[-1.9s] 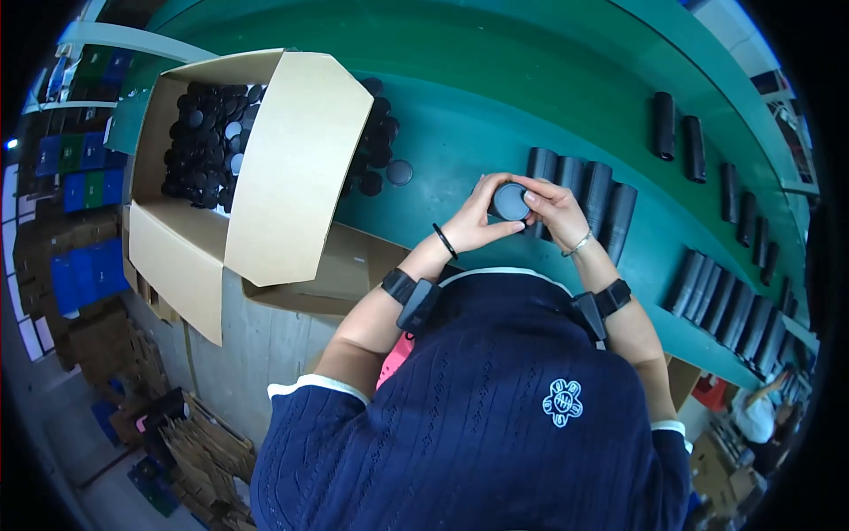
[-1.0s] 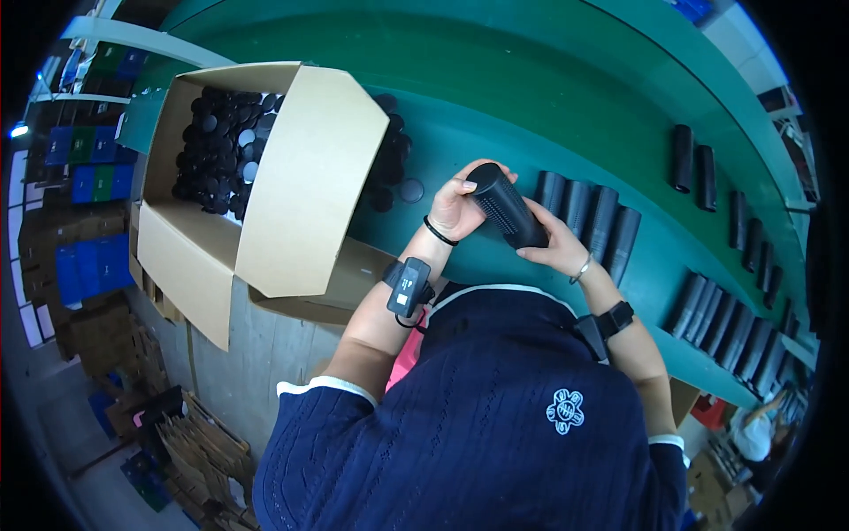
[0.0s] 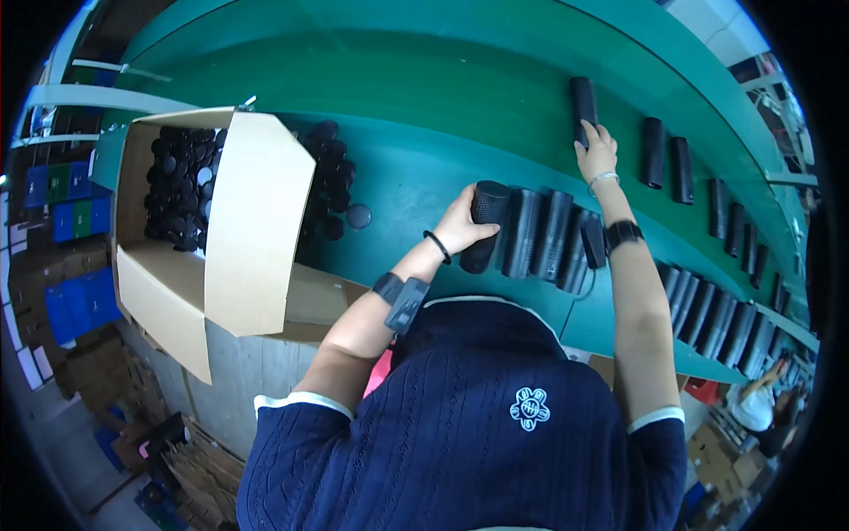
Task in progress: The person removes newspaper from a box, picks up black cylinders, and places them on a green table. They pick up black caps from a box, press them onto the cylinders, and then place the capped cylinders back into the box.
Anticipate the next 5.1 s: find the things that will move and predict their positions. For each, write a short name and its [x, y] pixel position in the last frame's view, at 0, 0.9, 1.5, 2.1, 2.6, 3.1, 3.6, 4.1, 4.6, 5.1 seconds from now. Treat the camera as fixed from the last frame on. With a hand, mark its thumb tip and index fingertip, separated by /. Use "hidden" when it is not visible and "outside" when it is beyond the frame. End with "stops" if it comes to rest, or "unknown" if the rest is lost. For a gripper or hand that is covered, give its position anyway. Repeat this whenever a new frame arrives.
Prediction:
black cylinder: [484, 226] [459, 220] [539, 95] [558, 111] stops
black cylinder: [521, 232] [521, 232] [481, 204] [430, 211] [491, 74] [464, 95] stops
black cylinder: [552, 235] [552, 235] [552, 235] [552, 235] [552, 235] [525, 231] [480, 240] [468, 221] [467, 201] [406, 78]
left hand: [499, 230]/[486, 185] [422, 182]/[450, 168] [488, 235]/[484, 186] [451, 212]/[453, 189] [434, 185]/[440, 179] [542, 210]/[532, 201] [497, 260]/[493, 211] [487, 242]/[474, 196] [470, 196]/[469, 168] [422, 80]/[369, 58]
right hand: [581, 140]/[586, 121] [483, 263]/[485, 201] [536, 122]/[539, 108] [472, 219]/[464, 182] [492, 112]/[506, 84] [546, 217]/[552, 205] [507, 235]/[498, 215] [498, 213]/[488, 202] [481, 240]/[495, 194] [575, 257]/[608, 244]

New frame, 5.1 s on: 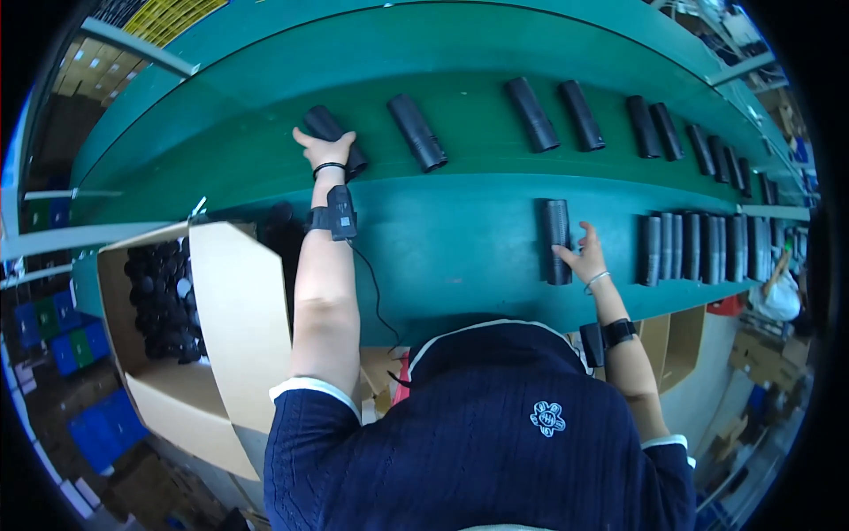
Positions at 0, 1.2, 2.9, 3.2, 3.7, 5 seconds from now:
black cylinder: [336, 139] [360, 133] [360, 133] [360, 133] [360, 133] hidden
black cylinder: [557, 240] [465, 260] [302, 134] [313, 138] [313, 138] hidden
left hand: [352, 135]/[295, 130] [474, 277]/[463, 234] [346, 143]/[316, 130] [524, 250]/[532, 236] [539, 370]/[540, 363] [583, 330]/[582, 329]
right hand: [558, 248]/[585, 222] [491, 250]/[481, 247] [528, 175]/[538, 153] [578, 370]/[577, 369] [550, 406]/[548, 404] [577, 327]/[580, 329]

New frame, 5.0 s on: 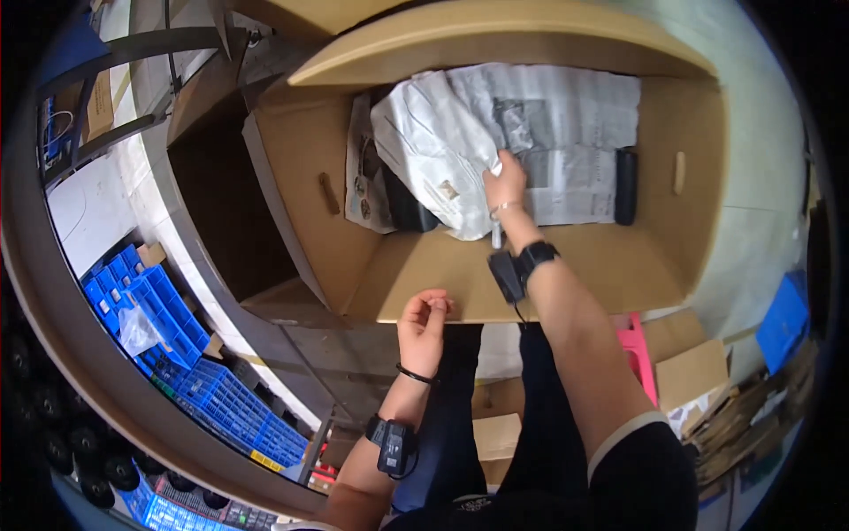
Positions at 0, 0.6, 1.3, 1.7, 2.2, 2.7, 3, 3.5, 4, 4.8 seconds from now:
newspaper sheet: [497, 146] [717, 219] [670, 489] [673, 470] [678, 411] [682, 413] [682, 413] hidden hidden hidden
row of black cylinders: hidden [526, 186] [526, 186] [526, 186] [526, 186] [526, 186] [526, 186] [526, 186] [499, 183] [497, 185]
left hand: [442, 301]/[445, 294] [466, 335]/[467, 327] [506, 346]/[506, 332] [673, 357]/[670, 347] [691, 329]/[689, 318] [652, 337]/[648, 325] [597, 292]/[593, 283] [431, 203]/[428, 202] [420, 179]/[390, 178] [459, 188]/[423, 168]
right hand: [488, 168]/[495, 154] [720, 306]/[722, 288] [647, 513]/[644, 513] [661, 464]/[670, 466] [669, 377]/[678, 377] [696, 383]/[700, 381] [688, 372]/[693, 353] [620, 178]/[634, 167] [590, 183]/[606, 156] [555, 177]/[585, 164]

